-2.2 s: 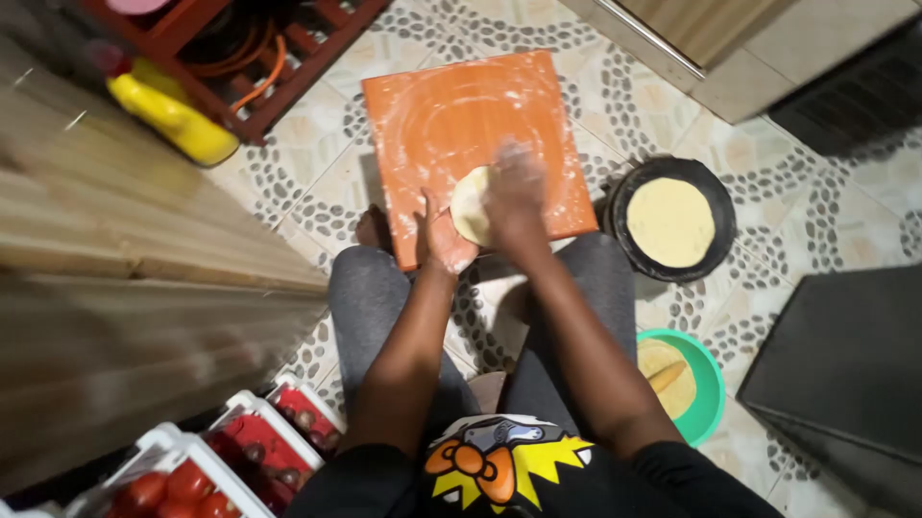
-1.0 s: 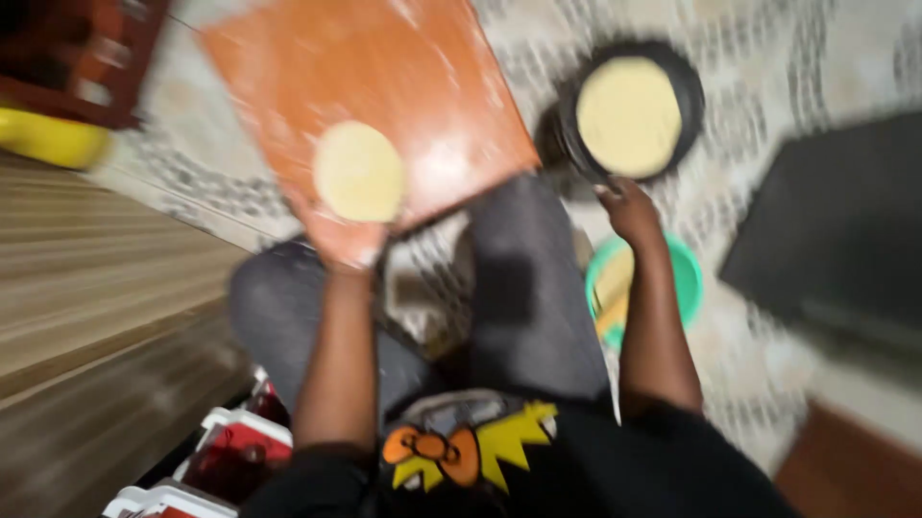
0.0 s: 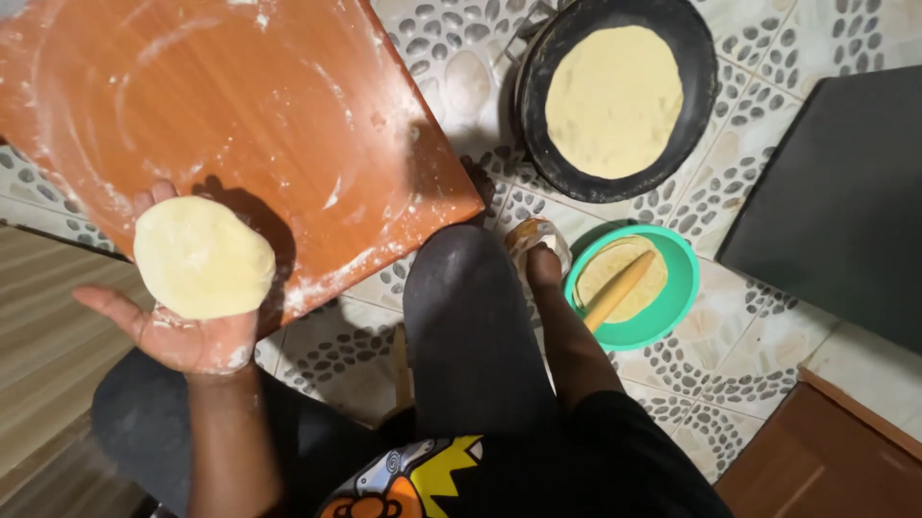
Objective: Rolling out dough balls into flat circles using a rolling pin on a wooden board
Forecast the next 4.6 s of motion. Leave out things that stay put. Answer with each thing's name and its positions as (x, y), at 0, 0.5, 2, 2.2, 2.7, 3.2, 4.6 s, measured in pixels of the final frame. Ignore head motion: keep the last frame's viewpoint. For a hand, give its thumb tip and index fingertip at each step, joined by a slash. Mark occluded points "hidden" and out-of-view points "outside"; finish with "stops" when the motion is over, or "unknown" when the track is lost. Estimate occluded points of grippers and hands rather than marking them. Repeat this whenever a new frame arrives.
pale raw dough disc: (203, 258) outside outside outside outside (193, 232) (239, 153)
wooden rolling pin: (612, 295) (612, 295) hidden hidden hidden hidden (591, 308)
left hand: (79, 294)/(143, 199) outside outside outside outside (119, 233)/(139, 194) (271, 135)/(173, 113)
right hand: (533, 238)/(533, 234) (566, 227)/(563, 215) (203, 165)/(212, 156) (292, 70)/(298, 64) (93, 129)/(100, 154) (214, 206)/(206, 206) (608, 270)/(612, 258)

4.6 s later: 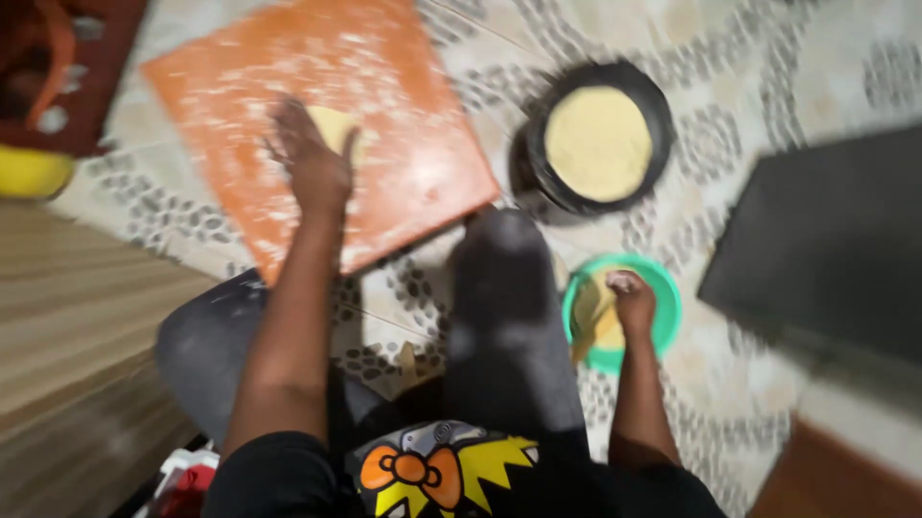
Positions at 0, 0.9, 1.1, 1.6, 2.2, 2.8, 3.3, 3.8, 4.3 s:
pale raw dough disc: (333, 138) (335, 120) (335, 120) (335, 120) (335, 120) (335, 120) (335, 120) (354, 119) (343, 127)
wooden rolling pin: (596, 319) (767, 130) (483, 60) (342, 160) (291, 103) (280, 48) (349, 164) outside (354, 0)
left hand: (361, 125)/(295, 102) (362, 242)/(342, 205) (324, 212)/(279, 175) (332, 190)/(284, 151) (263, 89)/(189, 56) outside (349, 233)/(299, 190) (327, 62)/(300, 33) (334, 79)/(336, 67)
right hand: (610, 283)/(613, 273) (685, 224)/(708, 198) (543, 155)/(551, 108) (395, 154)/(383, 111) (338, 60)/(339, 9) outside (414, 185)/(405, 134) (440, 104)/(463, 78) (392, 113)/(397, 73)

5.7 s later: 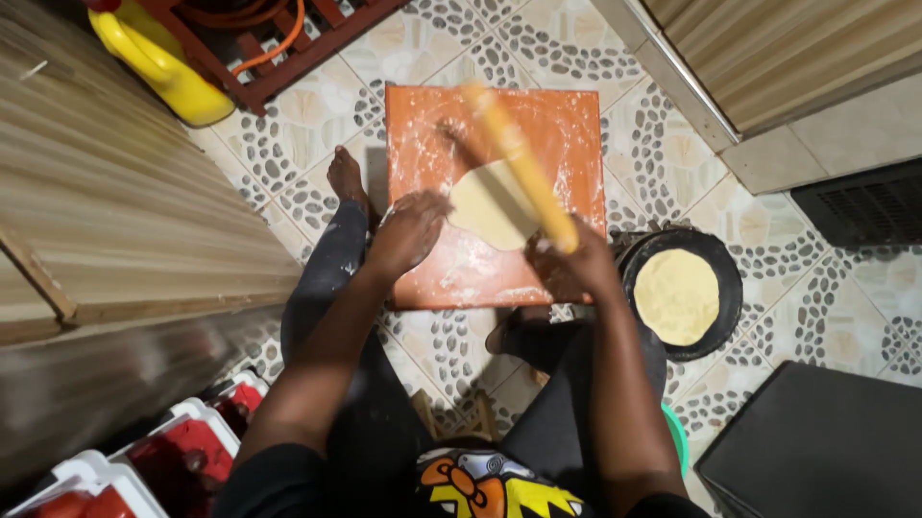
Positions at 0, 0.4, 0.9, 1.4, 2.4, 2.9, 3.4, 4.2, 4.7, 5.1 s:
wooden rolling pin: (524, 176) (582, 155) (505, 191) (500, 190) (502, 195) (487, 143) (497, 189) (509, 232) (623, 136) (588, 134)
left hand: (447, 221)/(452, 211) (518, 198)/(480, 158) (466, 191)/(442, 155) (464, 157)/(429, 121) (470, 207)/(448, 166) (445, 83)/(396, 53) (477, 230)/(442, 183) (469, 245)/(450, 216) (517, 143)/(515, 130) (526, 162)/(522, 145)
right hand: (544, 247)/(555, 219) (574, 227)/(588, 222) (552, 236)/(561, 202) (546, 157)/(556, 125) (533, 210)/(548, 163) (530, 80)/(551, 44) (538, 231)/(550, 188) (534, 257)/(550, 217) (580, 204)/(603, 196) (568, 206)/(581, 192)

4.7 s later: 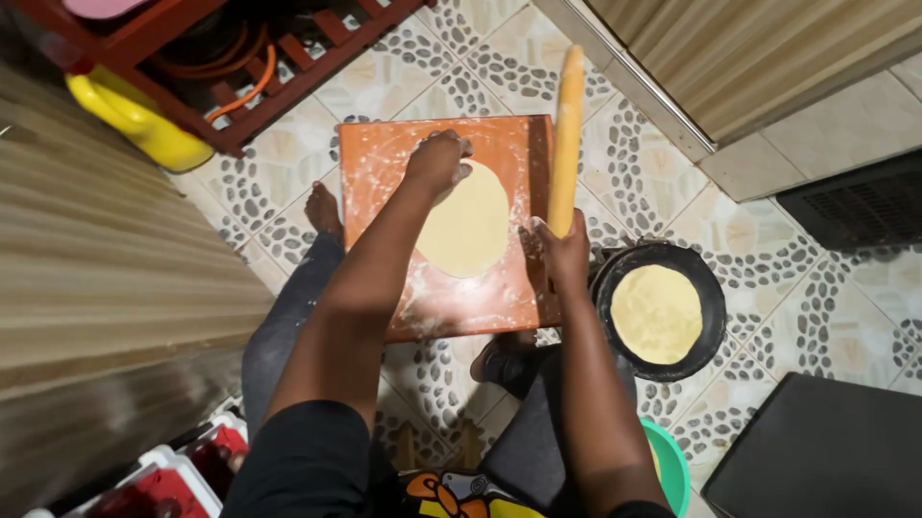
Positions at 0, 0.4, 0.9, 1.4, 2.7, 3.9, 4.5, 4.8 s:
pale raw dough disc: (462, 219) (459, 224) (449, 223) (441, 140) (453, 224) (451, 229) (457, 219) (457, 219)
wooden rolling pin: (566, 154) (534, 153) (488, 158) (504, 81) (550, 171) (558, 164) (455, 248) (451, 241)
left hand: (469, 166)/(467, 153) (478, 184)/(474, 168) (472, 195)/(472, 189) (430, 109)/(437, 108) (474, 269)/(439, 221) (514, 207)/(465, 181) (413, 279)/(378, 249) (428, 267)/(380, 231)
right hand: (530, 223)/(554, 213) (519, 225)/(534, 210) (494, 229)/(506, 202) (494, 167)/(512, 117) (549, 256)/(560, 231) (552, 245)/(561, 227) (498, 261)/(495, 232) (480, 237)/(483, 195)

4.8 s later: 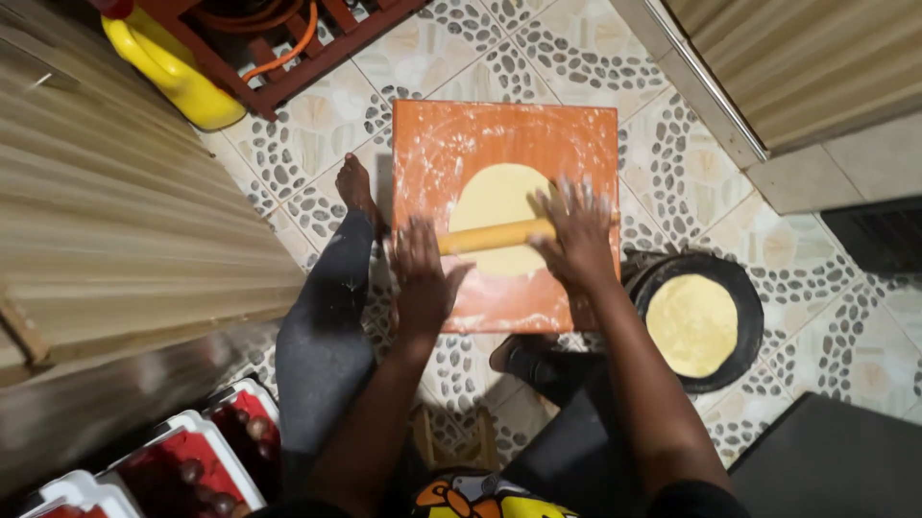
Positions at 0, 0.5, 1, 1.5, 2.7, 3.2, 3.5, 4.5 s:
wooden rolling pin: (498, 235) (494, 209) (498, 234) (533, 182) (470, 169) (516, 228) (507, 244) (533, 186)
left hand: (472, 260)/(428, 219) (469, 225)/(435, 172) (465, 256)/(457, 201) (529, 140)/(515, 86) (443, 152)/(401, 110) (492, 260)/(462, 218) (478, 265)/(447, 212) (520, 140)/(510, 88)
right hand: (528, 233)/(535, 189) (528, 206)/(547, 161) (541, 271)/(555, 246) (606, 172)/(624, 147) (510, 116)/(513, 78) (574, 251)/(588, 214) (549, 247)/(568, 206) (603, 204)/(618, 176)

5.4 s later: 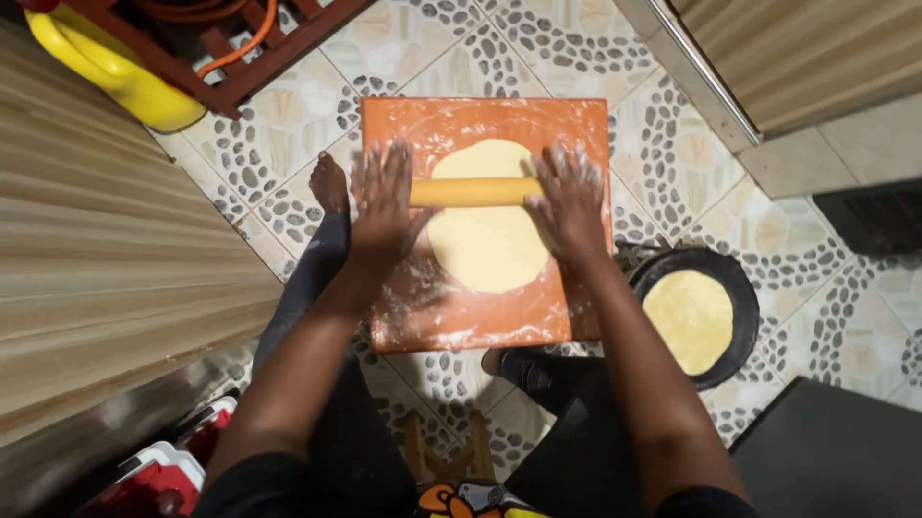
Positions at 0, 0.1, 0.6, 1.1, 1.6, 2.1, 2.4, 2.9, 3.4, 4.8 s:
wooden rolling pin: (474, 191) (477, 166) (501, 194) (524, 232) (517, 264) (484, 214) (459, 238) (448, 267) (436, 270) (451, 307)
partly cooked round flatbread: (689, 321) (689, 321) (689, 321) (689, 321) (689, 321) (689, 321) (689, 321) (649, 316) (684, 322) (684, 326)
left hand: (446, 205)/(411, 150) (438, 160)/(400, 110) (473, 244)/(444, 182) (500, 267)/(465, 209) (494, 313)/(478, 270) (449, 221)/(443, 174) (423, 244)/(411, 207) (415, 279)/(407, 241) (389, 305)/(379, 270) (406, 363)/(399, 335)
right hand: (530, 191)/(531, 156) (528, 148)/(531, 115) (554, 207)/(563, 166) (555, 257)/(583, 208) (565, 277)/(582, 245) (501, 256)/(537, 225) (564, 286)/(586, 260) (604, 343)/(632, 318) (731, 338)/(750, 329) (682, 303)/(703, 282)

